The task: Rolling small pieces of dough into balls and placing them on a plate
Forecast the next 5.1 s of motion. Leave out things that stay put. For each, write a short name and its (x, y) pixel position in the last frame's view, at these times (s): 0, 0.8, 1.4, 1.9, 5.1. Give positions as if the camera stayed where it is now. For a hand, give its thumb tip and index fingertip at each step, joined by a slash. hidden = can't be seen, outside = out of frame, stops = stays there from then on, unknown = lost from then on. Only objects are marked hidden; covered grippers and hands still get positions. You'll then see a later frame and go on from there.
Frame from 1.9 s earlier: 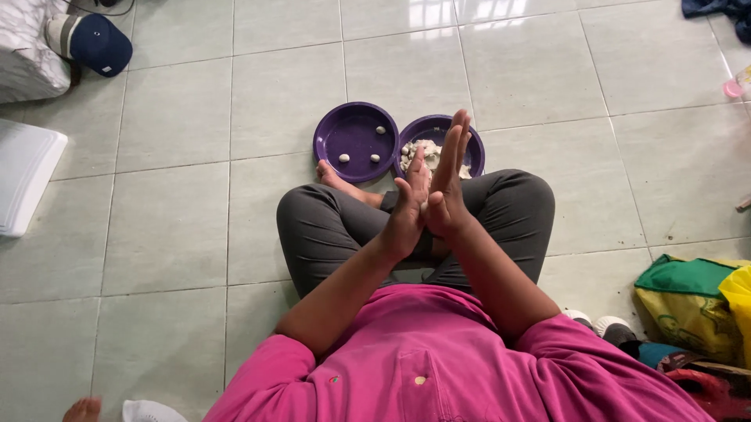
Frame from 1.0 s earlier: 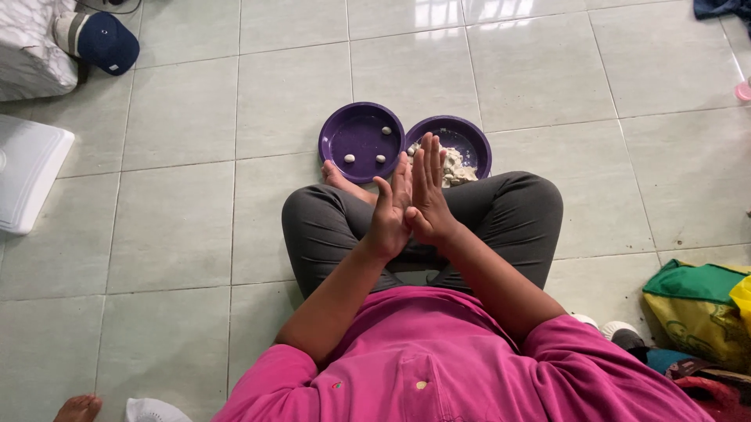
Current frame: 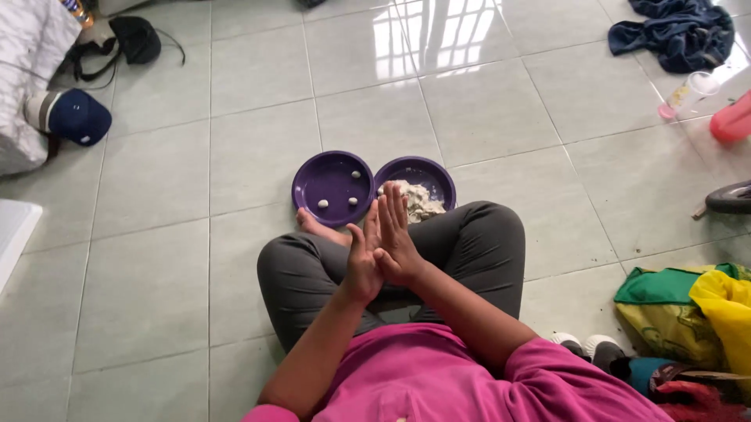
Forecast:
left hand: (348, 218)/(375, 195) (348, 224)/(375, 202) (344, 228)/(368, 200) (326, 236)/(350, 212) (363, 198)/(383, 179)

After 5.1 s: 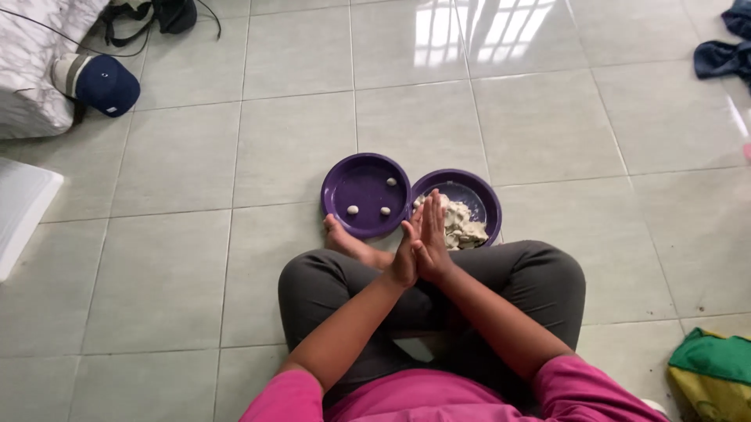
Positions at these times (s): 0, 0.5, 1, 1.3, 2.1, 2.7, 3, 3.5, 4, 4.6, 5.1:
left hand: (403, 222)/(426, 202) (393, 221)/(412, 201) (408, 220)/(422, 201) (419, 219)/(433, 201) (405, 219)/(420, 197) (402, 218)/(413, 194) (400, 218)/(409, 194) (416, 214)/(418, 195) (430, 218)/(431, 196) (411, 235)/(416, 208) (403, 231)/(408, 202)

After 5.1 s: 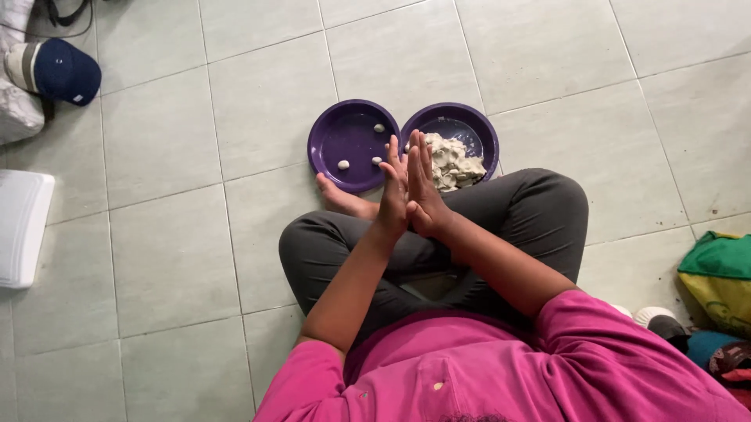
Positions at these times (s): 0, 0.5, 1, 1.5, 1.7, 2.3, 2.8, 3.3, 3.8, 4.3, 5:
left hand: (393, 177)/(395, 145) (390, 194)/(393, 146) (386, 178)/(397, 143) (371, 195)/(383, 167) (369, 180)/(381, 152) (302, 200)/(320, 173) (349, 159)/(367, 136) (345, 151)/(362, 130) (340, 118)/(357, 121) (362, 118)/(368, 128) (367, 127)/(361, 134)
right hand: (409, 210)/(411, 146) (398, 204)/(403, 142) (400, 206)/(409, 143) (396, 194)/(403, 140) (398, 189)/(406, 133) (383, 182)/(389, 129) (364, 185)/(371, 125) (352, 165)/(358, 111) (341, 151)/(340, 135) (366, 143)/(365, 131) (376, 159)/(376, 141)

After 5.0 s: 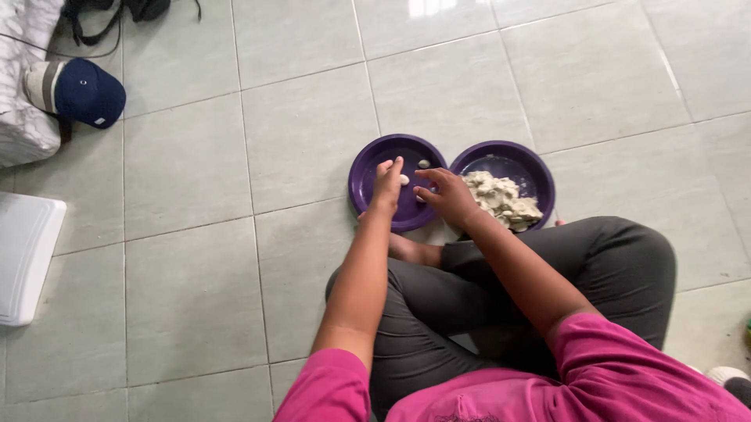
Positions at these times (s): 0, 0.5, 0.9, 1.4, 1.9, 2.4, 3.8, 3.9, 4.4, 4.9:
left hand: (400, 154)/(390, 160) (438, 199)/(431, 175) (482, 215)/(467, 178) (468, 204)/(464, 179) (464, 206)/(468, 180) (463, 206)/(460, 176) (456, 185)/(458, 176) (458, 187)/(459, 177) (453, 194)/(459, 180) (446, 183)/(441, 174)
right hand: (416, 189)/(416, 172) (490, 203)/(490, 185) (460, 189)/(469, 161) (458, 191)/(468, 173) (464, 192)/(470, 176) (468, 205)/(470, 180) (486, 188)/(487, 182) (486, 187)/(487, 184) (478, 174)/(477, 172) (475, 179)/(474, 170)

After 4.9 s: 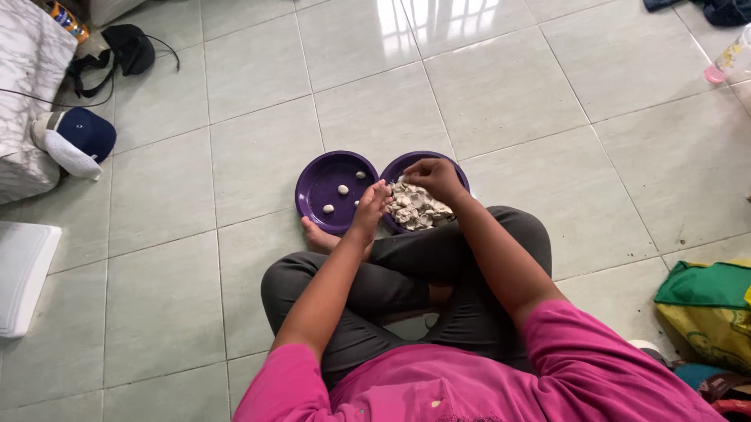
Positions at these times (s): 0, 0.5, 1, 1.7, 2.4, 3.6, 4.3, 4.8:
small white dough piece: (402, 178) (383, 213) (382, 211) (368, 208) (381, 213) hidden hidden hidden
left hand: (386, 187)/(386, 182) (387, 212)/(382, 205) (382, 210)/(387, 202) (372, 206)/(370, 197) (379, 212)/(380, 204) (371, 208)/(364, 191) (395, 213)/(388, 200) (396, 214)/(390, 198)
right hand: (404, 180)/(403, 172) (386, 221)/(385, 213) (382, 218)/(385, 217) (369, 216)/(368, 202) (380, 215)/(381, 209) (362, 216)/(365, 209) (364, 211)/(366, 171) (353, 221)/(354, 186)

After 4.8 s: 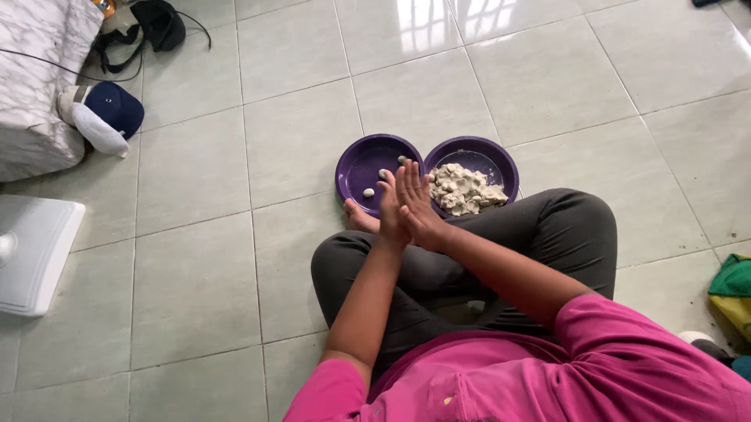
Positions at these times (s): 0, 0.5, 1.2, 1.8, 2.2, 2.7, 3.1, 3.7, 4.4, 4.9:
small white dough piece: hidden hidden (397, 202) (366, 182) (371, 178) hidden hidden hidden hidden hidden
left hand: (430, 197)/(423, 181) (439, 193)/(433, 174) (411, 183)/(416, 159) (350, 161)/(371, 136) (356, 167)/(349, 159) (356, 213)/(351, 164) (412, 182)/(408, 186) (353, 197)/(349, 156) (357, 208)/(362, 161) (376, 174)/(413, 158)
right hand: (396, 200)/(399, 163) (386, 186)/(397, 148) (381, 170)/(392, 130) (357, 155)/(353, 115) (353, 129)/(342, 105) (365, 196)/(367, 145) (369, 200)/(372, 155) (371, 167)/(378, 128) (384, 172)/(392, 138) (388, 165)/(401, 128)

